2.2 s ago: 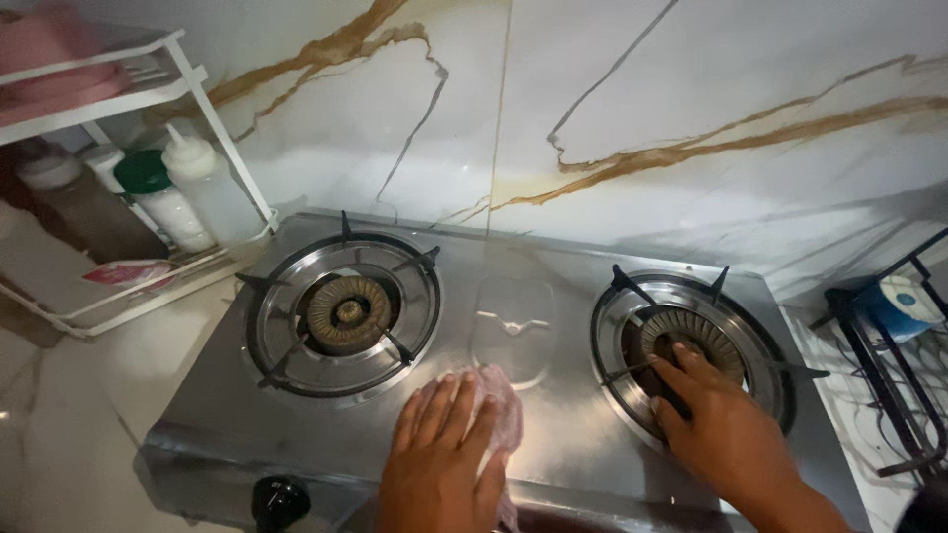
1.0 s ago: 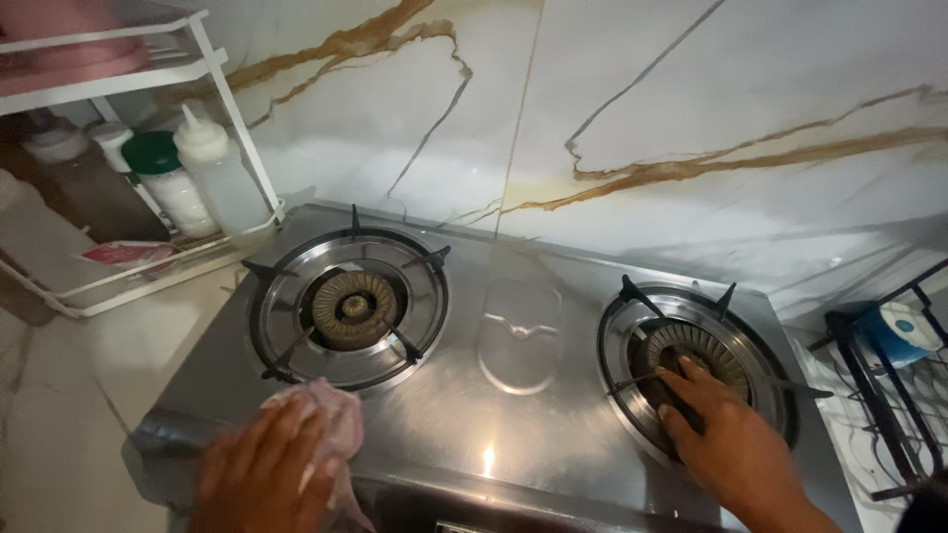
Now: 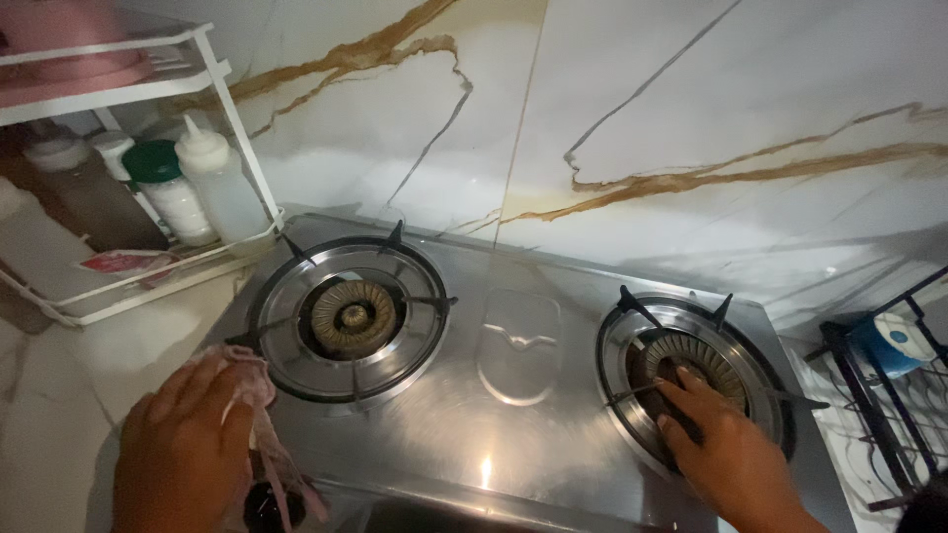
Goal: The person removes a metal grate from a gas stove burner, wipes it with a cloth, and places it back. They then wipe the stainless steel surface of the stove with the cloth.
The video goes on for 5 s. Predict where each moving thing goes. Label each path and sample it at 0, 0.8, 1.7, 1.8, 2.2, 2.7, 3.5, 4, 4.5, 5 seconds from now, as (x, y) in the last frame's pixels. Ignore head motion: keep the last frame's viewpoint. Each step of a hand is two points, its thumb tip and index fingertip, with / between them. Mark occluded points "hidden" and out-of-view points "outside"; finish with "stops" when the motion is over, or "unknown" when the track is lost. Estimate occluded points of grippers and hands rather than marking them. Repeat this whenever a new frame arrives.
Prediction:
pink cleaning cloth: (244, 400) (248, 352) (286, 421) (290, 431) (328, 449) (454, 469) (304, 448) (231, 432) (283, 436) (293, 444)
left hand: (246, 409)/(238, 386) (245, 341)/(235, 318) (293, 448)/(274, 404) (301, 452)/(282, 410) (345, 472)/(325, 418) (483, 508)/(470, 443) (301, 472)/(289, 421) (209, 416)/(200, 384) (287, 453)/(278, 405) (299, 469)/(287, 423)
right hand: (666, 423)/(664, 380) (663, 416)/(660, 379) (661, 419)/(664, 381) (658, 418)/(662, 377) (637, 423)/(655, 390) (536, 466)/(534, 410) (471, 475)/(476, 402) (458, 466)/(461, 393) stops

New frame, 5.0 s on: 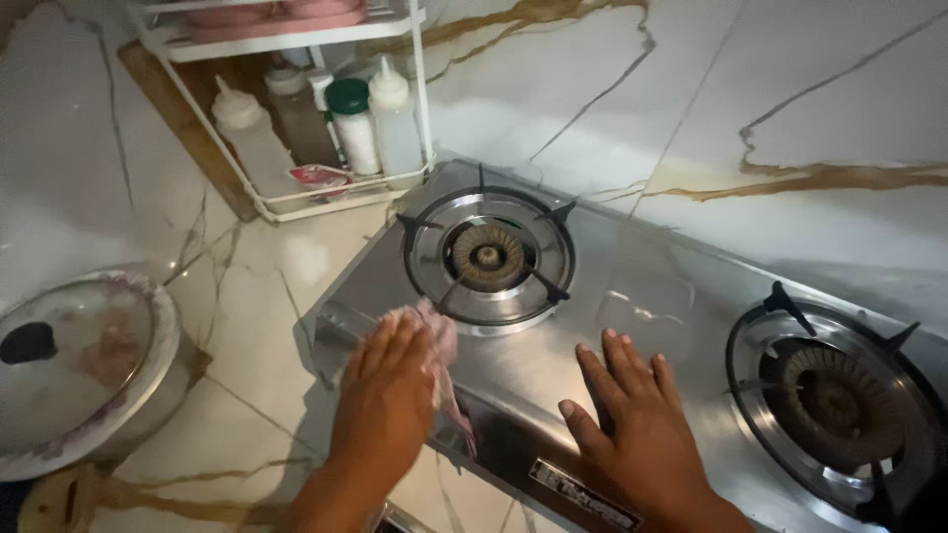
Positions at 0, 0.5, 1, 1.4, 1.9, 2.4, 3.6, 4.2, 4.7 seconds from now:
pink cleaning cloth: (425, 346) (365, 320) (369, 351) (400, 401) (420, 441) (492, 433) (386, 340) (418, 380) (408, 387)
left hand: (427, 368)/(423, 328) (377, 332)/(346, 295) (378, 354)/(340, 349) (378, 383)/(390, 404) (416, 414)/(416, 441) (518, 452)/(505, 440) (372, 383)/(365, 335) (418, 415)/(384, 359) (396, 406)/(383, 389)

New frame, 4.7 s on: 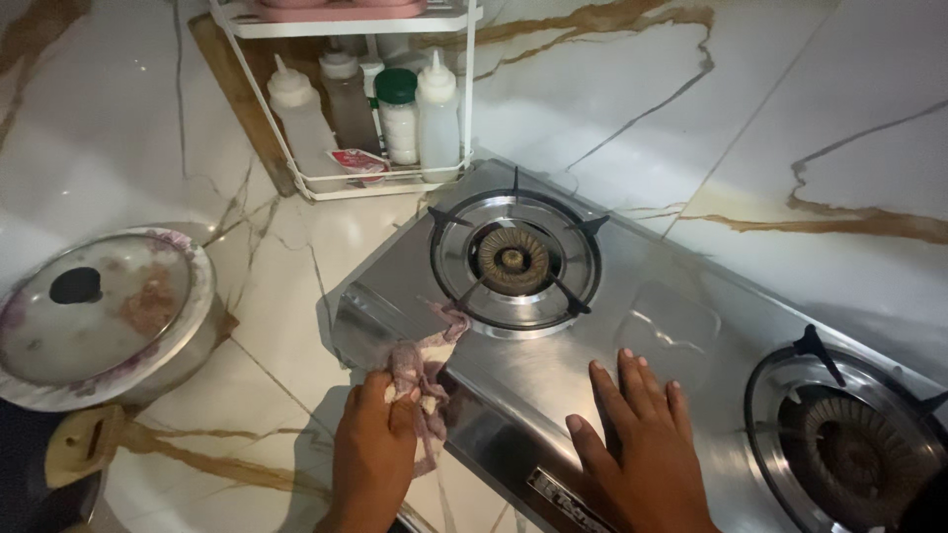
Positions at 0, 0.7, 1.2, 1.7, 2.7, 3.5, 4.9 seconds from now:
pink cleaning cloth: (421, 378) (356, 383) (389, 367) (401, 351) (411, 348) (552, 388) (580, 385)
left hand: (407, 394)/(396, 376) (336, 364)/(348, 369) (388, 391)/(380, 373) (397, 371)/(377, 351) (405, 364)/(402, 345) (572, 444)/(545, 384) (584, 435)/(567, 394)
right hand: (575, 420)/(598, 363) (574, 421)/(597, 362) (574, 423)/(595, 362) (575, 420)/(600, 364) (575, 423)/(596, 365) (581, 426)/(596, 360) (602, 426)/(632, 357)

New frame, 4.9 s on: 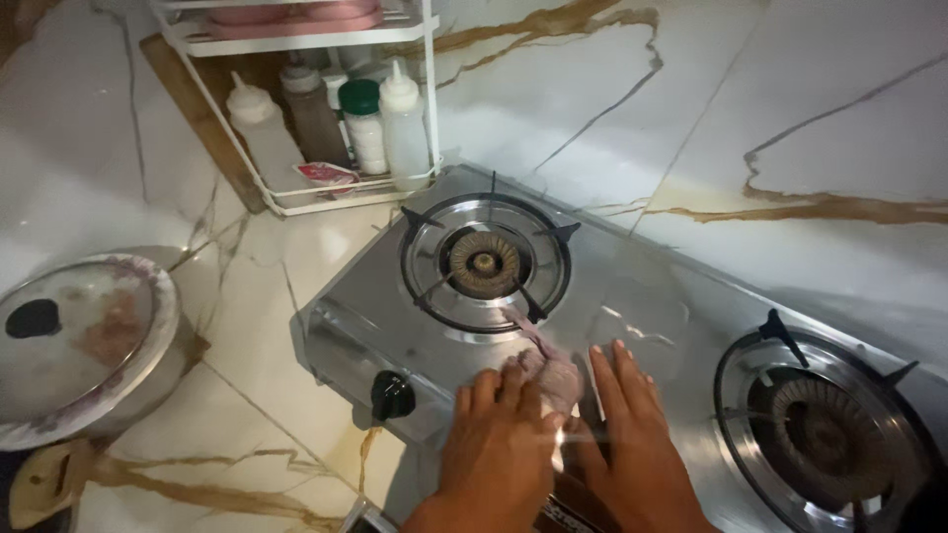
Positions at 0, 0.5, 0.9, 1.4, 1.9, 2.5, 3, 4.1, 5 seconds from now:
pink cleaning cloth: (548, 382) (657, 413) (638, 420) (677, 458) (747, 528) outside outside outside outside
left hand: (554, 431)/(537, 392) (593, 406)/(599, 397) (564, 405)/(560, 371) (563, 413)/(562, 374) (564, 412)/(569, 375) (569, 411)/(570, 375) (565, 416)/(565, 379) (549, 444)/(557, 393) (551, 448)/(559, 397)
right hand: (572, 421)/(596, 350) (578, 455)/(604, 372) (585, 477)/(605, 422) (630, 509)/(673, 449) outside/(723, 526) outside outside outside outside

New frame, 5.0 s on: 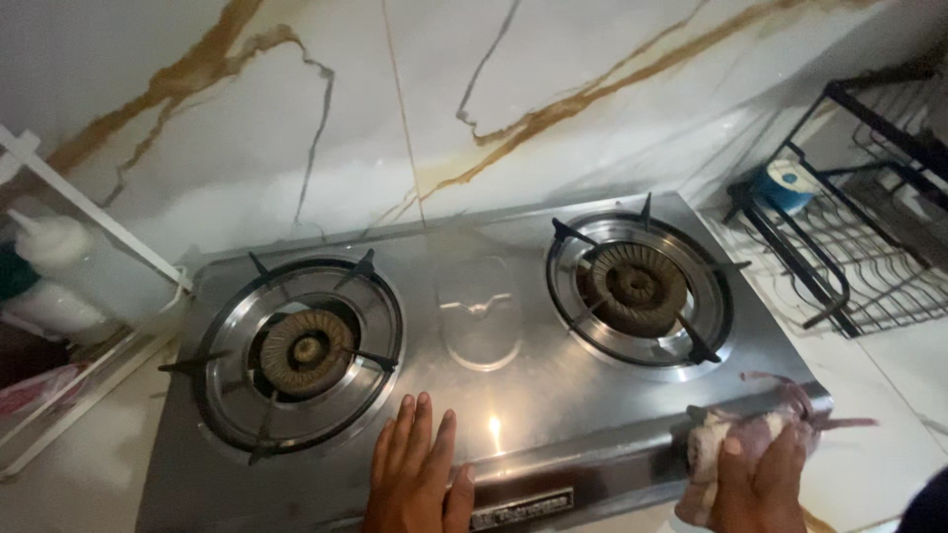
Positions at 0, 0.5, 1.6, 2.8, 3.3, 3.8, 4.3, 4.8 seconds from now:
pink cleaning cloth: (741, 447) (764, 440) (782, 438) (637, 483) (648, 483) (566, 416) (607, 406) (692, 410)
right hand: (728, 434)/(773, 417) (769, 425)/(786, 422) (809, 402)/(799, 421) (611, 510)/(615, 477) (632, 501)/(657, 473) (550, 474)/(551, 400) (592, 464)/(589, 402) (684, 421)/(692, 378)

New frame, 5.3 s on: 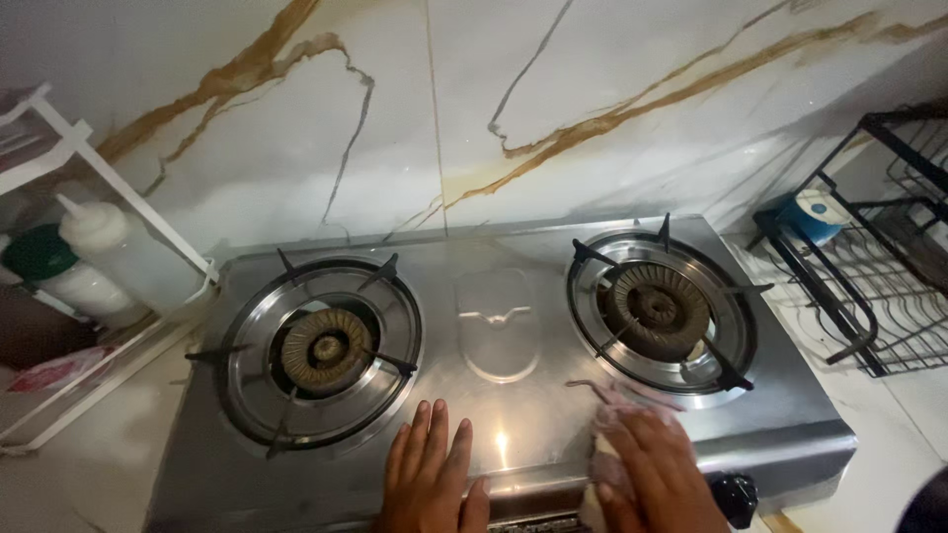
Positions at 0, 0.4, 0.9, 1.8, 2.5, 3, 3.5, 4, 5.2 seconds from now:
pink cleaning cloth: (622, 432) (559, 410) (519, 365) (523, 388) (494, 341) (489, 322) (517, 403) (498, 354) (548, 401)
right hand: (608, 477)/(607, 418) (545, 459)/(543, 396) (506, 406)/(513, 333) (519, 437)/(515, 366) (487, 375)/(489, 319) (481, 353)/(483, 301) (513, 444)/(510, 378) (491, 387)/(493, 333) (547, 437)/(543, 373)

